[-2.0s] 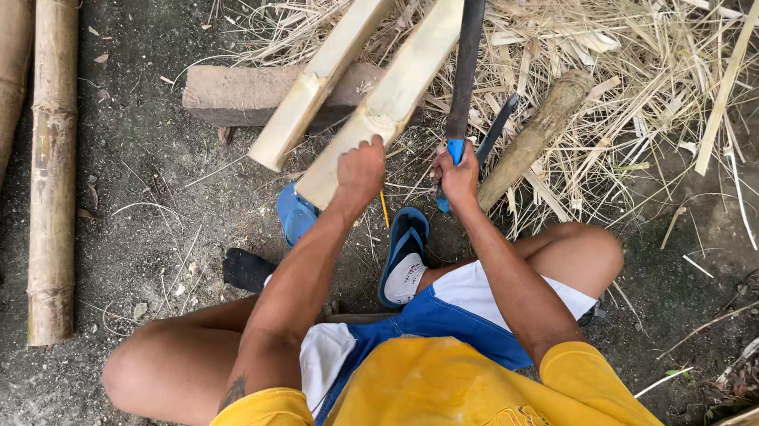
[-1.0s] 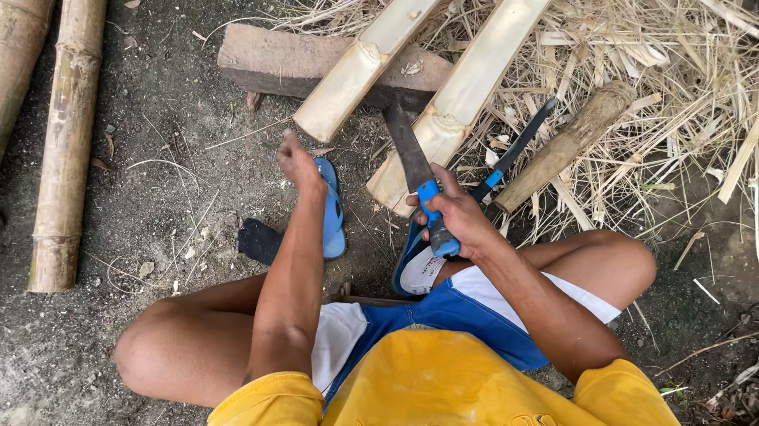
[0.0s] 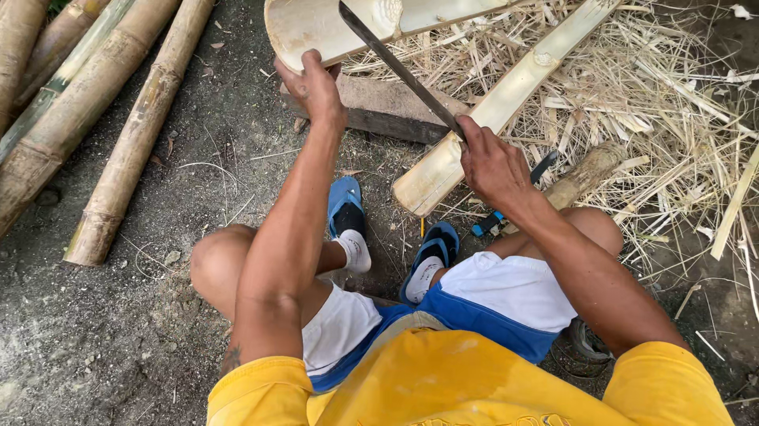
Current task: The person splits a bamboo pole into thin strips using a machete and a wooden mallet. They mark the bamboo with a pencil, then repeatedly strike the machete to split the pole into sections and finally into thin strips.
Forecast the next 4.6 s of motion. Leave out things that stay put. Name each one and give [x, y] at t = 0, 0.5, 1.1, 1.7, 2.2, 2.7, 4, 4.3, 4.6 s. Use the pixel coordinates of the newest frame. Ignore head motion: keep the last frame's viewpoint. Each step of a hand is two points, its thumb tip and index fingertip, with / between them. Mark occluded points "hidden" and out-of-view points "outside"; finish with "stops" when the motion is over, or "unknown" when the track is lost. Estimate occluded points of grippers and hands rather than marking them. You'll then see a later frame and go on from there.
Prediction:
machete with blue handle: [425, 95] [429, 92] [420, 84] [466, 88] [363, 241] [437, 147] [332, 137] [494, 100] [348, 117]
bamboo half with slit end: [427, 12] [415, 0] outside outside outside outside [258, 46] [250, 31] [269, 30]
left hand: [315, 57]/[286, 45] [291, 48]/[268, 32] [295, 46]/[263, 26] [288, 42]/[250, 24] [296, 12]/outside [308, 19]/outside [249, 56]/[237, 59] [237, 52]/[226, 54] [267, 57]/[258, 59]
right hand: [465, 151]/[463, 116] [456, 134]/[463, 127] [456, 113]/[459, 108] [482, 120]/[488, 100] [451, 140]/[437, 135] [492, 103]/[496, 97] [398, 181]/[405, 154] [502, 135]/[515, 142] [413, 155]/[421, 143]

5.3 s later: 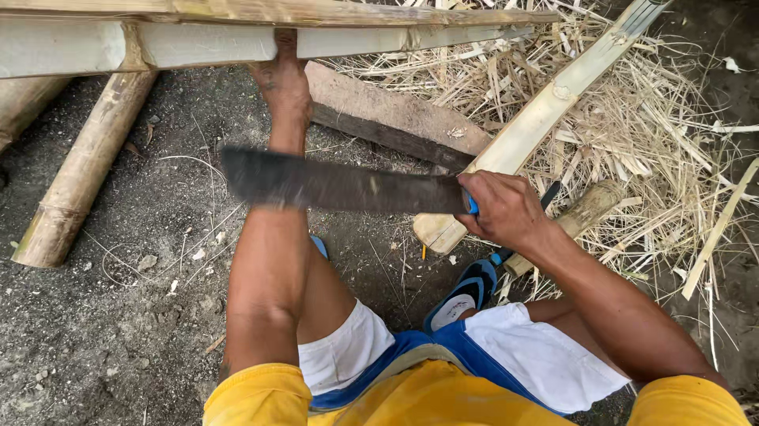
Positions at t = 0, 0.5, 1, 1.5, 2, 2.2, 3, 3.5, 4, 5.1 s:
machete with blue handle: [374, 191] [493, 100] [545, 108] [449, 102] [416, 99] [413, 192] [499, 91] [501, 89] [413, 130] [449, 142]
bamboo half with slit end: [302, 26] [313, 30] [308, 32] [321, 45] [314, 39] [317, 40] [327, 29] [322, 34] [311, 42] [323, 161]
left hand: [285, 28]/[256, 21] [315, 38]/[306, 35] [307, 41]/[305, 40] [316, 66]/[316, 70] [308, 69]/[304, 87] [312, 67]/[310, 85] [339, 50]/[337, 37] [336, 50]/[317, 38] [307, 63]/[311, 84] [213, 247]/[220, 248]
right hand: [463, 215]/[468, 187] [525, 155]/[536, 149] [559, 148]/[569, 152] [478, 158]/[490, 154] [447, 175]/[455, 162] [454, 173]/[459, 159] [536, 143]/[542, 146] [542, 142]/[547, 143] [462, 179]/[472, 162] [373, 159]/[383, 152]

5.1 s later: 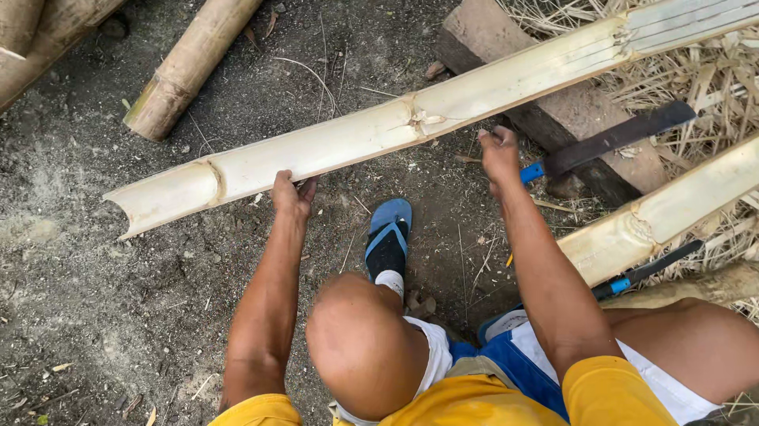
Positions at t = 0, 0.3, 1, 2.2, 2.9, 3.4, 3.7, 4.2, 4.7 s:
bamboo half with slit end: [427, 115] [427, 118] [463, 140] [498, 146] [520, 100] [391, 159] [375, 171] [354, 142] [351, 75]
wide bamboo strip: hidden hidden hidden hidden [499, 215] [380, 197] [312, 230] [385, 197] [459, 208]
left hand: [283, 169]/[289, 171] [384, 161]/[372, 140] [365, 151]/[345, 140] [470, 163]/[507, 77] [455, 143]/[526, 31] [441, 170]/[475, 83] [441, 177]/[468, 115] [401, 142]/[425, 75] [383, 90]/outside
right hand: [484, 133]/[498, 126] [475, 116]/[467, 123] [597, 141]/[579, 108] [533, 174]/[555, 169] [522, 151]/[525, 157] [482, 129]/[479, 136] [488, 127]/[480, 131] [544, 130]/[537, 143] [615, 120]/[603, 133]

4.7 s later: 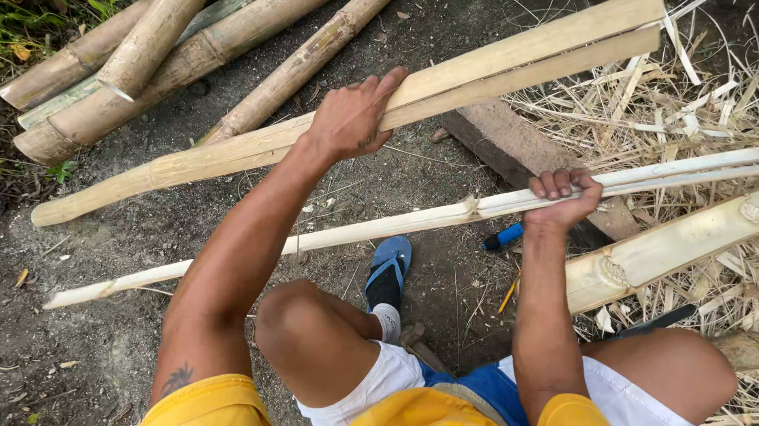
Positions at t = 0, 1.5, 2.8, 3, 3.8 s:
bamboo half with slit end: [362, 116] [447, 166] [364, 190] [406, 171] [176, 275]
wide bamboo strip: [433, 218] [398, 250] stops
wide bamboo strip: hidden [575, 189] [415, 225] [410, 218] [416, 210]
left hand: [386, 130]/[399, 68] [511, 184]/[477, 145] [431, 173]/[431, 153] [498, 171]/[468, 137] outside/[381, 15]
right hand: [586, 173]/[576, 184] [574, 162]/[555, 169] [589, 187]/[584, 199] [563, 172]/[598, 189] [547, 211]/[520, 224]

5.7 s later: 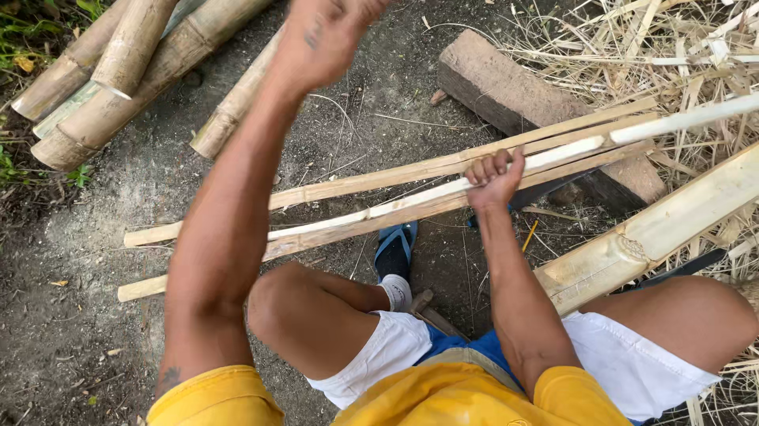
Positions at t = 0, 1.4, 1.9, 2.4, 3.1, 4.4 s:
wide bamboo strip: [397, 175] [397, 175] [397, 175] [397, 175] [397, 175] [425, 158]
thin bamboo strip: hidden [464, 136] [427, 180] [434, 48] [404, 27] [366, 49]
thin bamboo strip: [457, 187] [491, 192] [486, 177] [461, 85] [411, 24] [395, 75]
left hand: outside/[350, 24] [460, 150]/[435, 131] [424, 172]/[437, 157] [404, 42]/[414, 2] [376, 123]/[368, 114] [507, 94]/[480, 129]
right hand: [524, 150]/[501, 173] [512, 159]/[492, 176] [485, 183]/[488, 179] [510, 200]/[519, 200] [418, 133]/[417, 138] [563, 102]/[523, 116]

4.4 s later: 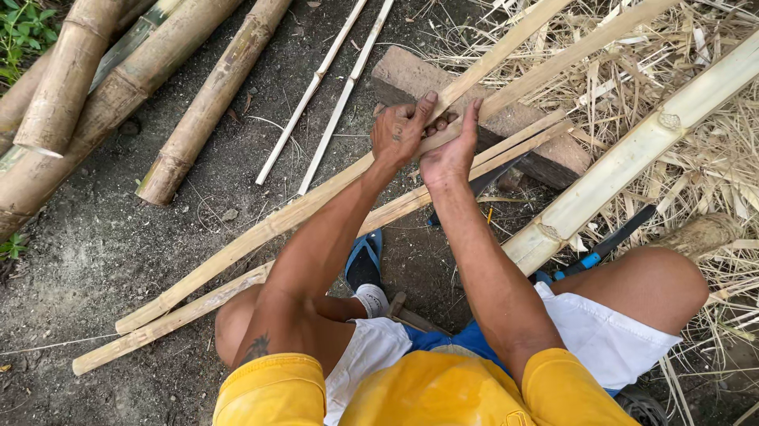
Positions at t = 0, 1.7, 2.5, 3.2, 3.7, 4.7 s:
wide bamboo strip: [374, 163] [396, 100] [364, 103] [253, 100] [434, 34] [400, 123]
thin bamboo strip: hidden hidden hidden [497, 97] [478, 74] [418, 133]
left hand: [435, 97]/[421, 133] outside outside/[352, 14] [206, 21]/[231, 53] [448, 49]/[443, 32] [472, 124]/[476, 77]
right hand: [484, 97]/[454, 115] outside outside [599, 35]/[545, 32] [538, 64]/[484, 45] [368, 173]/[371, 155]

